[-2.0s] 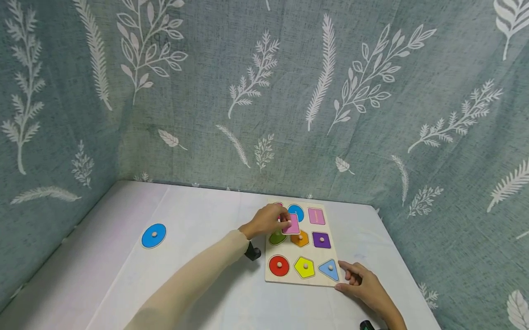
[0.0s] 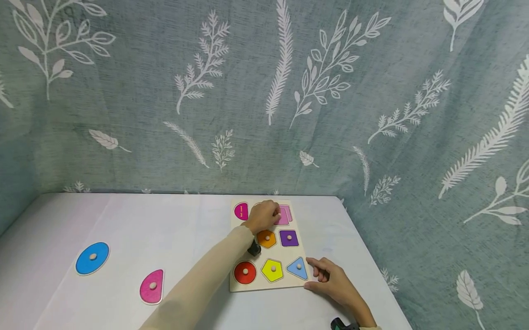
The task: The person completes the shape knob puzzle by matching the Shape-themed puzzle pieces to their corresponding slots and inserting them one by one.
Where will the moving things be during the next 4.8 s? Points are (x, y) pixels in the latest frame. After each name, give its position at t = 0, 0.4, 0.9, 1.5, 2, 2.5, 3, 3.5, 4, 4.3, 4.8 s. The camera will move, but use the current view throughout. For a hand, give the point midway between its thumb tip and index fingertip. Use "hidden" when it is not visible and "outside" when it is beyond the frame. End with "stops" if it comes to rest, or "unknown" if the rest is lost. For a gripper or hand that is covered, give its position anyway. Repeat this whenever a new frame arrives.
left hand: (273, 215) (275, 214) (273, 212) (277, 211) (270, 212) (240, 218) (183, 223) (138, 232) (105, 247) (93, 255) (87, 258)

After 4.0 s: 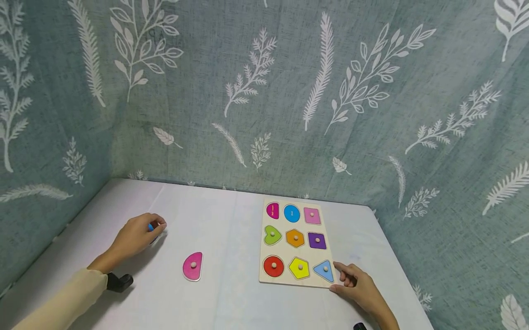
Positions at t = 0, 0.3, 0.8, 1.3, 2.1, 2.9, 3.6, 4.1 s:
blue oval puzzle piece: (150, 228) (148, 234) (148, 235) (148, 235) (159, 233) (188, 228) (205, 226) (217, 224)
left hand: (160, 226) (150, 231) (145, 234) (145, 234) (156, 232) (183, 226) (199, 225) (212, 224)

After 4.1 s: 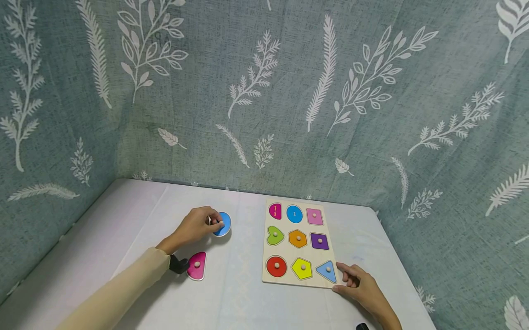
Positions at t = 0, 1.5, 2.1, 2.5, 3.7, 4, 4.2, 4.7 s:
blue oval puzzle piece: (221, 224) (257, 223) (270, 222) (275, 221) (294, 217) stops
left hand: (215, 224) (251, 223) (264, 222) (269, 220) (287, 216) (289, 214) stops

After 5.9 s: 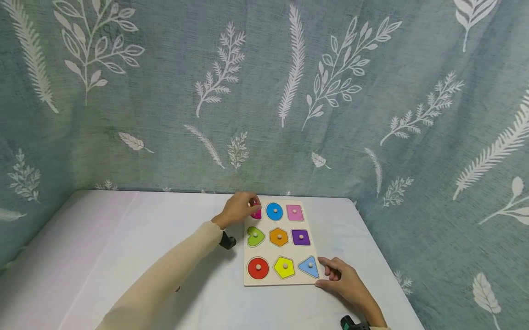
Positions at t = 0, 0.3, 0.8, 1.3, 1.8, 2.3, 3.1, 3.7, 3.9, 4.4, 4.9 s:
magenta semicircle puzzle piece: (172, 276) (172, 276) (172, 276) (172, 276) (172, 277) (172, 276) (181, 268) (188, 264) (191, 261) (197, 251) (208, 243)
left hand: (253, 206) (233, 210) (201, 230) (177, 253) (170, 270) (167, 275) (174, 269) (181, 264) (184, 261) (191, 253) (202, 245)

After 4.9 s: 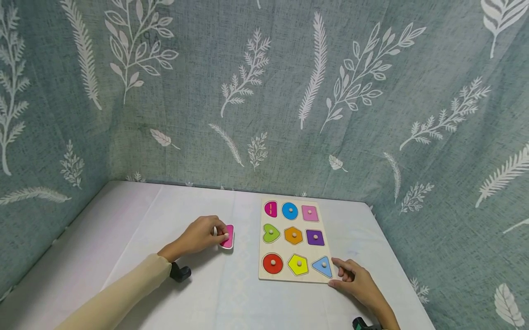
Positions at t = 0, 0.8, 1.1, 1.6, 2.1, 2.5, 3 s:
magenta semicircle puzzle piece: (226, 237) (244, 226) (249, 224) (259, 217) (267, 213) (269, 210) (270, 208)
left hand: (221, 237) (239, 226) (244, 224) (253, 217) (261, 212) (264, 210) (266, 207)

